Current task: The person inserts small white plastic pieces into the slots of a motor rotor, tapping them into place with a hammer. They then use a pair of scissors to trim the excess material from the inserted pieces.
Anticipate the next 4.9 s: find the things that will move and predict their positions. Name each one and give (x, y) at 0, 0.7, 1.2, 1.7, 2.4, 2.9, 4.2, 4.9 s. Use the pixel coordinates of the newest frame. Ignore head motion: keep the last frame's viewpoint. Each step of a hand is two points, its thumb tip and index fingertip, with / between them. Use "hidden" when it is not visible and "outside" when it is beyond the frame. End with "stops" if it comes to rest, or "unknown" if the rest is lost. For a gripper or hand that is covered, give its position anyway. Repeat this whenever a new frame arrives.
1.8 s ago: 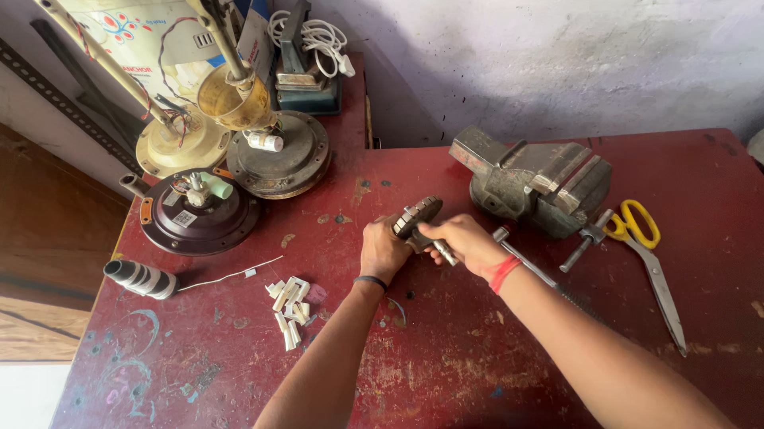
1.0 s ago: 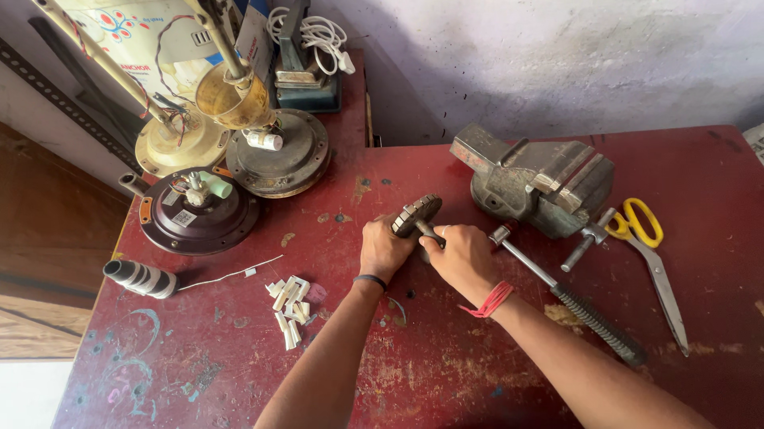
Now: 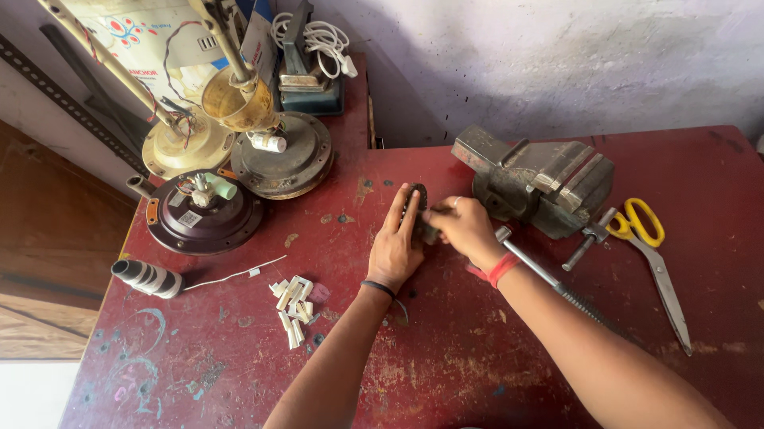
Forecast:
strip of sandpaper: (427, 232) (436, 247) (431, 247) (435, 243) (436, 233) (435, 237) (441, 246) (477, 221)
left hand: (414, 242)/(417, 192) (417, 239)/(432, 198) (422, 230)/(427, 193) (423, 228)/(420, 190) (418, 227)/(408, 179) stops
right hand: (424, 215)/(428, 216) (434, 228)/(437, 234) (437, 231)/(443, 227) (433, 226)/(440, 226) (434, 224)/(439, 221) (421, 216)/(433, 210) (434, 228)/(447, 227) (423, 218)/(427, 209)

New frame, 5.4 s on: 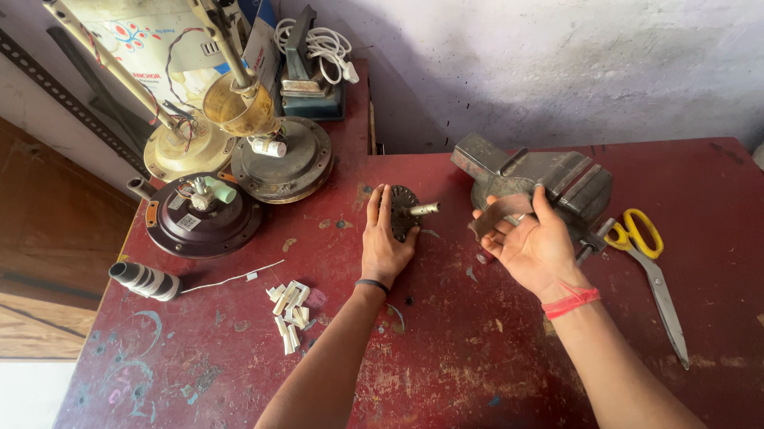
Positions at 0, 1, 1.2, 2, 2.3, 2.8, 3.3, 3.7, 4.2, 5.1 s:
slotted metal motor rotor with shaft: (403, 212) (401, 229) (402, 230) (400, 232) (400, 233) (401, 229) (401, 231) (400, 230) (403, 224) (397, 233)
strip of sandpaper: (501, 212) (456, 239) (437, 223) (407, 262) (409, 266) (411, 272) hidden hidden hidden hidden
left hand: (415, 230)/(386, 183) (386, 220)/(384, 203) (385, 219)/(383, 203) (382, 208)/(390, 206) (395, 204)/(386, 212) (390, 200)/(386, 207) (391, 200)/(387, 203) (390, 201)/(387, 202) (390, 197)/(385, 198) (392, 203)/(392, 206)
right hand: (538, 188)/(491, 199) (453, 238)/(457, 229) (433, 229)/(437, 219) (380, 279)/(416, 228) (380, 275)/(414, 220) (378, 293)/(421, 220) (395, 272)/(423, 218) (399, 271)/(422, 218) (402, 273)/(419, 215) (400, 288)/(417, 228)

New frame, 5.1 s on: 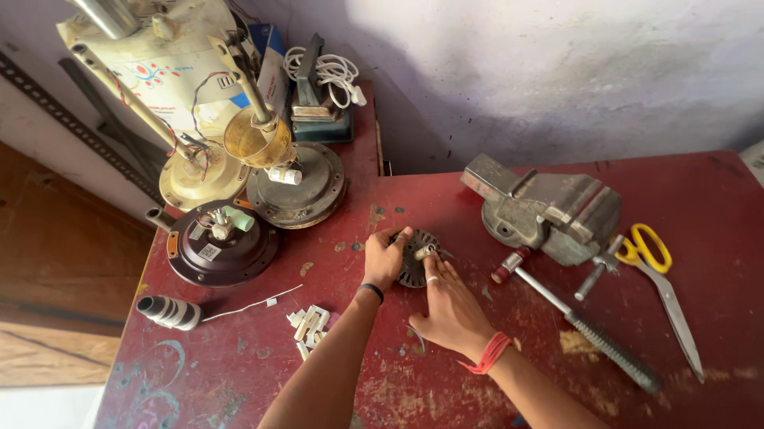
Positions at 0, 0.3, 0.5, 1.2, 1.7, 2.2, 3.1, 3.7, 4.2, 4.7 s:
right hand: (421, 313)/(435, 253) (424, 309)/(432, 248) (435, 313)/(445, 256) (434, 300)/(436, 244) (422, 300)/(434, 243) (421, 307)/(435, 245) (410, 304)/(433, 242) (413, 307)/(433, 245) stops

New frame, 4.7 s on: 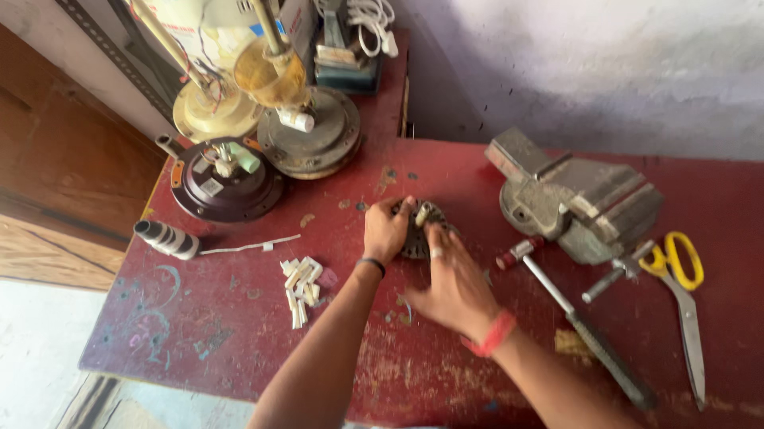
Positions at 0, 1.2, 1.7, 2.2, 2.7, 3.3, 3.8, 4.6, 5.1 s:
left hand: (411, 197)/(405, 199) (410, 201)/(407, 202) (437, 264)/(390, 200) (424, 257)/(397, 188) (429, 252)/(397, 195) (426, 257)/(402, 197) (428, 252)/(399, 196) (426, 254)/(397, 198) (424, 257)/(400, 199)
right hand: (404, 281)/(435, 215) (414, 278)/(437, 215) (429, 280)/(439, 220) (418, 276)/(440, 218) (415, 268)/(427, 226) (406, 269)/(436, 221) (393, 266)/(427, 214) (395, 278)/(437, 215) (401, 268)/(431, 223)

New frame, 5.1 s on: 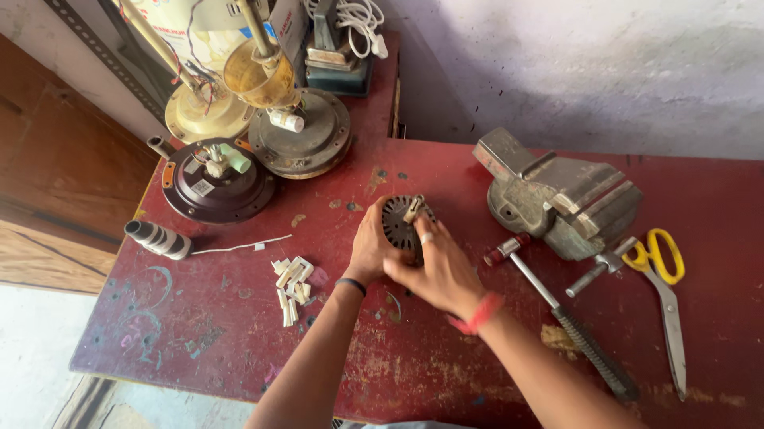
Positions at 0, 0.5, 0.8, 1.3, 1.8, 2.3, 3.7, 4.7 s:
left hand: (412, 255)/(389, 198) (404, 251)/(380, 188) (407, 250)/(377, 195) (404, 249)/(371, 185) (422, 253)/(378, 200) (412, 256)/(380, 198) (417, 250)/(384, 198) (416, 240)/(387, 190)
right hand: (388, 265)/(418, 221) (393, 274)/(423, 222) (390, 270)/(419, 225) (385, 259)/(414, 214) (387, 280)/(424, 225) (384, 269)/(420, 214) (379, 254)/(408, 206) (378, 254)/(413, 204)

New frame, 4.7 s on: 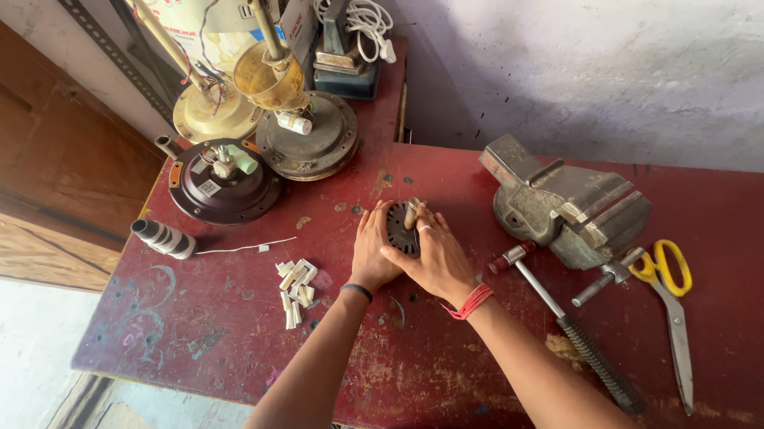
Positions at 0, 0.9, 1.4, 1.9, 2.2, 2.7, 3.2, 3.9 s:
left hand: (422, 245)/(394, 195) (420, 257)/(388, 205) (423, 255)/(388, 202) (416, 249)/(388, 198) (410, 245)/(379, 191) (414, 253)/(379, 188) (413, 242)/(386, 192) (406, 247)/(385, 195)
right hand: (384, 259)/(420, 209) (383, 265)/(422, 214) (385, 262)/(421, 215) (384, 249)/(417, 211) (395, 251)/(432, 212) (390, 258)/(418, 215) (386, 253)/(419, 209) (389, 260)/(428, 223)

